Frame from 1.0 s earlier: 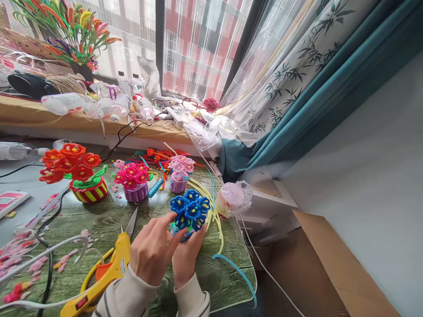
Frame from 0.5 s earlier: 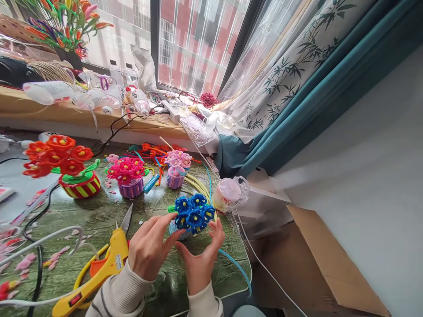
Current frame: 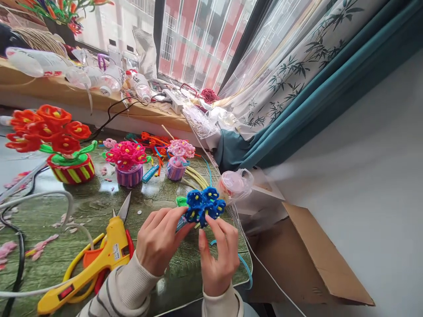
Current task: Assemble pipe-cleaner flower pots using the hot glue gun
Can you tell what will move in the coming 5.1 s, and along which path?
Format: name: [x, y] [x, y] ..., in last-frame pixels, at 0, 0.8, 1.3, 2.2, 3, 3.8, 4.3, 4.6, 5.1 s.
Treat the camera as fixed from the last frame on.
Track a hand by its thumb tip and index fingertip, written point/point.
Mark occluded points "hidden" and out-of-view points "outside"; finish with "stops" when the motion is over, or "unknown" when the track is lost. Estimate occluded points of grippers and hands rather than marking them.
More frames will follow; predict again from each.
blue pipe-cleaner flower pot: [198, 210] [199, 211] [197, 206] [182, 221] [182, 219] [188, 214] stops
left hand: [191, 219]/[188, 211] [190, 221]/[186, 211] [189, 215]/[185, 205] [179, 216]/[164, 199] [174, 218]/[162, 204] [173, 225]/[164, 212] [172, 227]/[164, 217] [172, 227]/[166, 218] [167, 224]/[163, 213]
right hand: [205, 231]/[206, 219] [191, 237]/[207, 223] [180, 226]/[190, 218] [173, 256]/[183, 231] [171, 255]/[190, 228] [168, 243]/[192, 219] stops

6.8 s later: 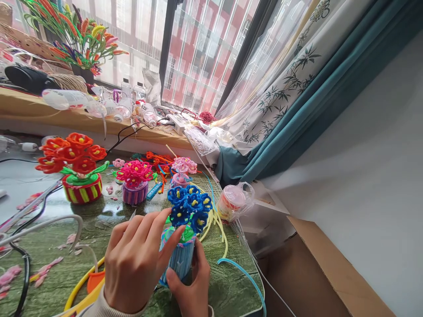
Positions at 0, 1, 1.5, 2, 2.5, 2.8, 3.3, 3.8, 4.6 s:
blue pipe-cleaner flower pot: [184, 229] [186, 227] [191, 219] [191, 221] [196, 226] stops
left hand: [178, 223]/[171, 211] [177, 228]/[168, 215] [194, 239]/[196, 233] [187, 238]/[195, 232] [198, 246]/[199, 233] [199, 237]/[204, 218] [196, 233]/[207, 220] [194, 232]/[209, 220] [195, 236]/[207, 220]
right hand: [167, 272]/[190, 237] [171, 263]/[192, 234] [176, 253]/[198, 234] [172, 257]/[197, 233] [181, 250]/[200, 233] [180, 252]/[199, 234] stops

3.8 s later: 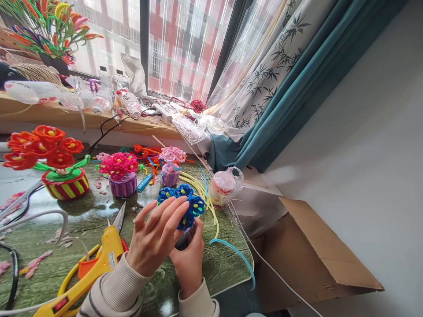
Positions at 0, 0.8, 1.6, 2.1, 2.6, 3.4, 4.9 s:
blue pipe-cleaner flower pot: [186, 211] [186, 214] [179, 211] [177, 202] [168, 201] stops
left hand: [177, 218]/[188, 205] [178, 221]/[186, 205] [171, 247]/[173, 243] [163, 242]/[168, 240] [165, 217]/[165, 232] [163, 218]/[163, 227] [166, 219]/[166, 225]
right hand: [166, 240]/[187, 220] [166, 239]/[187, 218] [166, 240]/[185, 219] [164, 230]/[186, 207] [151, 231]/[174, 211] [148, 234]/[172, 213] [151, 231]/[173, 213]

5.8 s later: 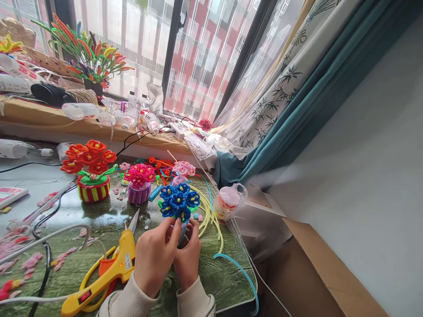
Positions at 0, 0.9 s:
blue pipe-cleaner flower pot: [179, 210] [179, 201]
left hand: [179, 223]/[177, 235] [159, 252]/[161, 257]
right hand: [166, 236]/[185, 220] [168, 223]/[186, 205]

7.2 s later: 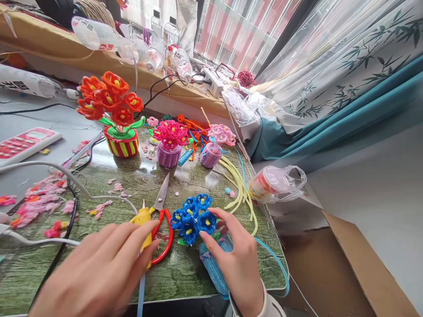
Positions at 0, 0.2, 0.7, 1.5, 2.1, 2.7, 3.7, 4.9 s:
blue pipe-cleaner flower pot: [204, 236] [205, 236] [205, 232] [205, 230] [206, 236] [220, 225] [259, 258] [252, 251]
yellow hot glue gun: [141, 234] [91, 276] stops
left hand: [157, 243]/[163, 228] [188, 223]/[189, 218] [189, 219]/[194, 219] [190, 220]/[193, 221] [180, 223]/[179, 223] [178, 241]/[170, 229] [253, 272]/[274, 272] [244, 268]/[268, 267]
right hand: [206, 229]/[209, 214] [206, 228]/[208, 212] [204, 227]/[207, 211] [201, 228]/[204, 210] [207, 255]/[222, 213] [212, 241]/[241, 214] [261, 274]/[251, 267] [253, 271]/[242, 272]

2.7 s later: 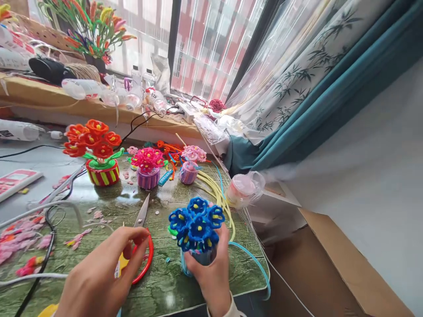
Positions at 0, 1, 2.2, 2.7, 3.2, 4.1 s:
blue pipe-cleaner flower pot: [196, 234] [218, 250] [214, 247] [213, 247] [213, 247] [201, 235]
left hand: [148, 246]/[144, 239] [207, 259]/[220, 254] [203, 259]/[219, 253] [205, 260]/[218, 254] [203, 262]/[218, 254] [164, 267]/[173, 254]
right hand: [188, 250]/[216, 221] [222, 265]/[220, 264] [218, 266]/[212, 271] [218, 261]/[211, 268] [218, 261]/[211, 270] [184, 246]/[196, 231]

